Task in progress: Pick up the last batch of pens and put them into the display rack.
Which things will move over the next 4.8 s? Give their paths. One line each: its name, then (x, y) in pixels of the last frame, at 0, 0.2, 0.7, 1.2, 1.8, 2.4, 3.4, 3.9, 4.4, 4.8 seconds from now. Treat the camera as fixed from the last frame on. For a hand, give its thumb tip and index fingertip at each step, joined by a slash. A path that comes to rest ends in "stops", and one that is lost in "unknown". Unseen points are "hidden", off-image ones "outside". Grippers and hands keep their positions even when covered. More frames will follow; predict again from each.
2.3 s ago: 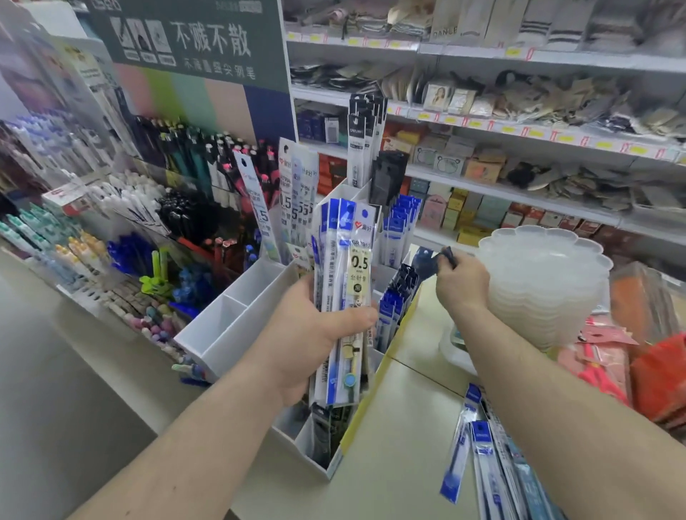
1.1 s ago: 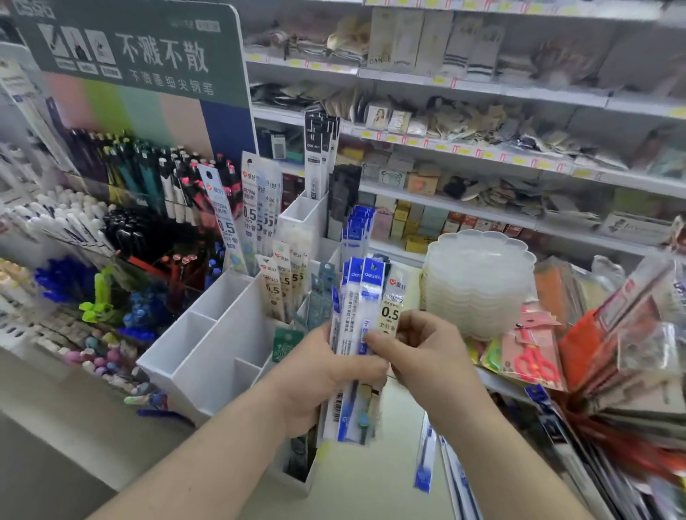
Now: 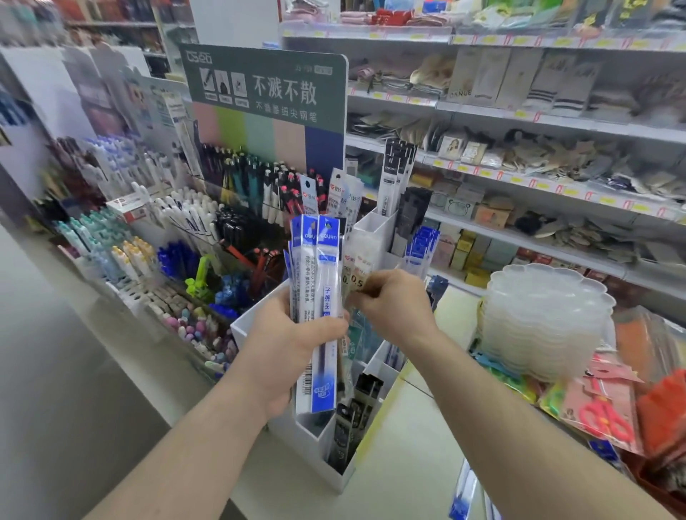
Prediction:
bundle of assorted pen refill packs: (316, 313) (335, 325) (396, 367) (408, 378) (401, 383) (399, 371) (354, 322) (368, 337) (418, 385) (413, 395)
pair of blue and white refill packs: hidden hidden (410, 366) (491, 378) (466, 389) (441, 378) (434, 261) (415, 264) hidden hidden
left hand: (353, 326)/(335, 291) (362, 340)/(352, 302) (422, 392)/(421, 348) (435, 399)/(423, 367) (436, 406)/(423, 368) (426, 391)/(412, 350) (383, 339)/(368, 303) (392, 360)/(379, 322) (440, 422)/(436, 357) (446, 423)/(435, 368)
right hand: (352, 295)/(351, 293) (344, 298)/(353, 307) (394, 356)/(418, 342) (473, 368)/(469, 363) (452, 354)/(442, 367) (438, 349)/(445, 337) (425, 263)/(427, 268) (436, 281)/(436, 284) (407, 367)/(428, 364) (412, 380)/(417, 370)

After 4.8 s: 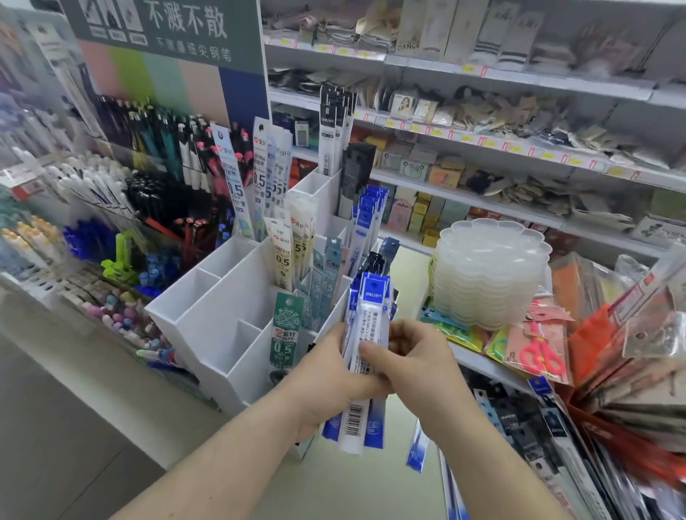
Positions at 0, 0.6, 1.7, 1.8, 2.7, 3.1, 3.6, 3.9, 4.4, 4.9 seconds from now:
bundle of assorted pen refill packs: (361, 359) (341, 361) (337, 352) (337, 352) (334, 348) (329, 345) (329, 342) (322, 339) (331, 341) (323, 333)
bunch of blue and white refill packs: hidden (378, 362) (387, 353) (386, 353) (384, 352) (366, 342) (373, 341) (377, 337) (375, 337) (360, 335)
black and gold refill pack: hidden hidden (353, 341) (353, 341) (347, 342) (340, 339) (341, 335) (335, 333) (344, 338) (339, 327)
left hand: (394, 383)/(384, 329) (379, 374)/(377, 348) (371, 348)/(381, 341) (371, 353)/(380, 345) (373, 355)/(366, 326) (366, 356)/(358, 329) (374, 356)/(365, 320) (364, 349)/(354, 318) (370, 359)/(360, 321) (362, 345)/(353, 315)
right hand: (359, 344)/(364, 334) (373, 344)/(369, 333) (374, 333)/(381, 335) (376, 333)/(380, 334) (384, 328)/(369, 319) (419, 315)/(395, 312) (374, 334)/(361, 322) (384, 330)/(374, 323) (376, 325)/(358, 312) (354, 322)/(342, 322)

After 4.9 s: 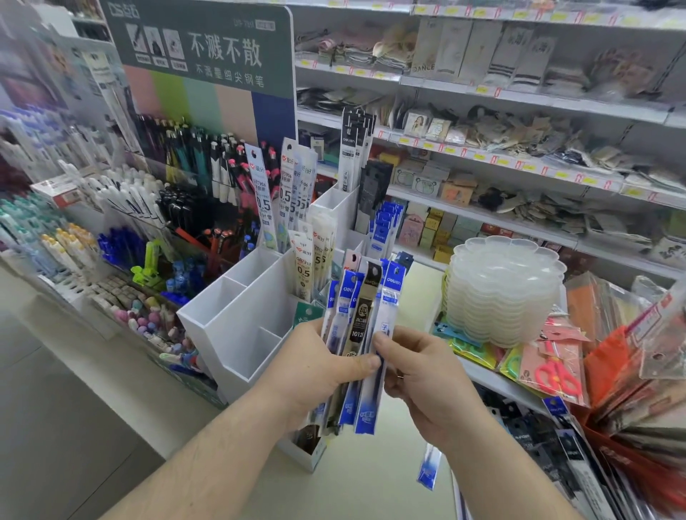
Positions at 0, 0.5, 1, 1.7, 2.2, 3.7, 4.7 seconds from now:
bundle of assorted pen refill packs: (341, 343) (308, 327) (296, 324) (290, 325) (290, 327) (333, 372) (294, 351)
bunch of blue and white refill packs: (378, 345) (396, 312) (418, 242) (380, 240) (379, 234) (382, 241) (382, 241)
black and gold refill pack: (356, 338) (325, 320) (312, 319) (309, 323) (310, 325) (392, 366) (332, 391)
pair of blue-topped refill packs: hidden hidden hidden hidden hidden (344, 375) (305, 350)
left hand: (378, 356)/(370, 326) (349, 330)/(344, 309) (332, 326)/(322, 310) (328, 328)/(318, 312) (331, 332)/(318, 316) (360, 369)/(364, 349) (321, 346)/(321, 326)
right hand: (371, 333)/(359, 333) (392, 309)/(391, 313) (405, 248)/(406, 249) (368, 256)/(371, 259) (359, 246)/(371, 253) (389, 354)/(397, 358) (333, 413)/(331, 412)

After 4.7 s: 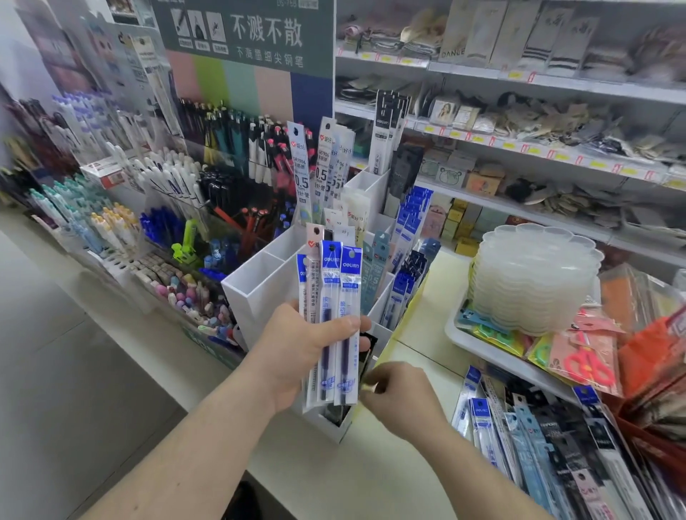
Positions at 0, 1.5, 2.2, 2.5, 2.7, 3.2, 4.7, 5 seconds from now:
bundle of assorted pen refill packs: (329, 324) (377, 352) (371, 350) (358, 344) (341, 316) (333, 315) (344, 324) (345, 331)
pair of blue-topped refill packs: (340, 324) (421, 357) (413, 358) (400, 347) (454, 315) (418, 294) hidden hidden
blue-topped refill pack: hidden (394, 345) (393, 339) (383, 332) (362, 313) (353, 310) (410, 309) (412, 310)
left hand: (355, 320)/(355, 302) (413, 361)/(414, 332) (408, 369)/(407, 340) (393, 360)/(391, 331) (369, 335)/(361, 313) (360, 329)/(350, 307) (373, 326)/(374, 312) (371, 316)/(379, 323)
right hand: (361, 389)/(359, 388) (405, 331)/(405, 319) (418, 303)/(405, 310) (404, 330)/(400, 330) (455, 316)/(458, 321) (415, 295)/(419, 303) (409, 291)/(411, 300) (400, 296)/(393, 296)

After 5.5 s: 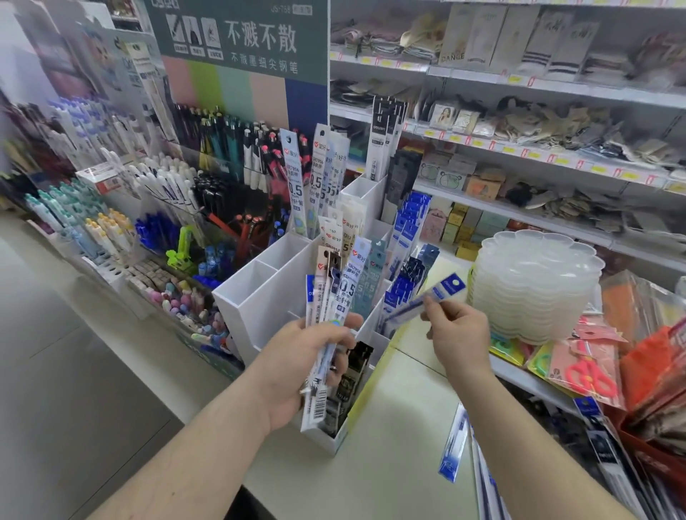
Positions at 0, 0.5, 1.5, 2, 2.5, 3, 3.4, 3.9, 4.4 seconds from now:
bundle of assorted pen refill packs: (324, 335) (317, 339) (306, 315) (259, 281) (250, 269) (275, 279) (309, 299) (330, 327) (339, 316)
blue-topped refill pack: (423, 301) (398, 304) stops
light blue 0.5 refill pack: (338, 316) (344, 314) (414, 292) (414, 246) (334, 165) (312, 188) (299, 189) stops
navy-topped refill pack: (332, 334) (320, 336) (316, 326) (276, 290) (268, 276) (291, 285) (325, 306) (421, 314) (464, 288)
left hand: (348, 335)/(368, 326) (354, 336)/(353, 332) (328, 308)/(340, 295) (284, 272)/(299, 250) (270, 255)/(284, 234) (294, 265)/(306, 241) (334, 292)/(344, 268) (351, 309)/(364, 301) (359, 304)/(371, 295)
right hand: (425, 294)/(421, 316) (395, 323)/(398, 338) (433, 273)/(429, 294) (431, 241)/(418, 257) (344, 158)/(343, 181) (316, 193)/(313, 205) (354, 204)/(356, 225) (429, 277)/(424, 284) (477, 277)/(463, 292)

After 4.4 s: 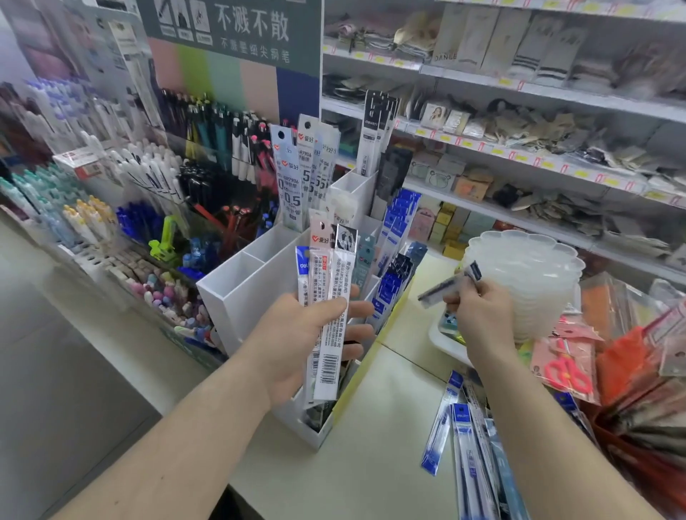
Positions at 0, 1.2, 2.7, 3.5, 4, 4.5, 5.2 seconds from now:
bundle of assorted pen refill packs: (326, 311) (332, 330) (322, 344) (313, 266) (290, 228) (284, 230) (302, 249)
navy-topped refill pack: (450, 285) (397, 277) hidden hidden hidden hidden hidden
pair of black-topped refill packs: (336, 313) (342, 329) (383, 338) (388, 270) (415, 100) (382, 105) (365, 138)
left hand: (347, 299)/(358, 291) (354, 317)/(367, 310) (370, 376)/(328, 351) (357, 286)/(350, 288) (334, 229)/(329, 229) (328, 238)/(318, 236) (346, 251)/(340, 249)
right hand: (463, 275)/(449, 290) (410, 286)/(404, 282) (409, 341)/(379, 309) (390, 257)/(396, 263) (413, 100)/(413, 107) (386, 100)/(382, 111) (367, 143)/(378, 146)

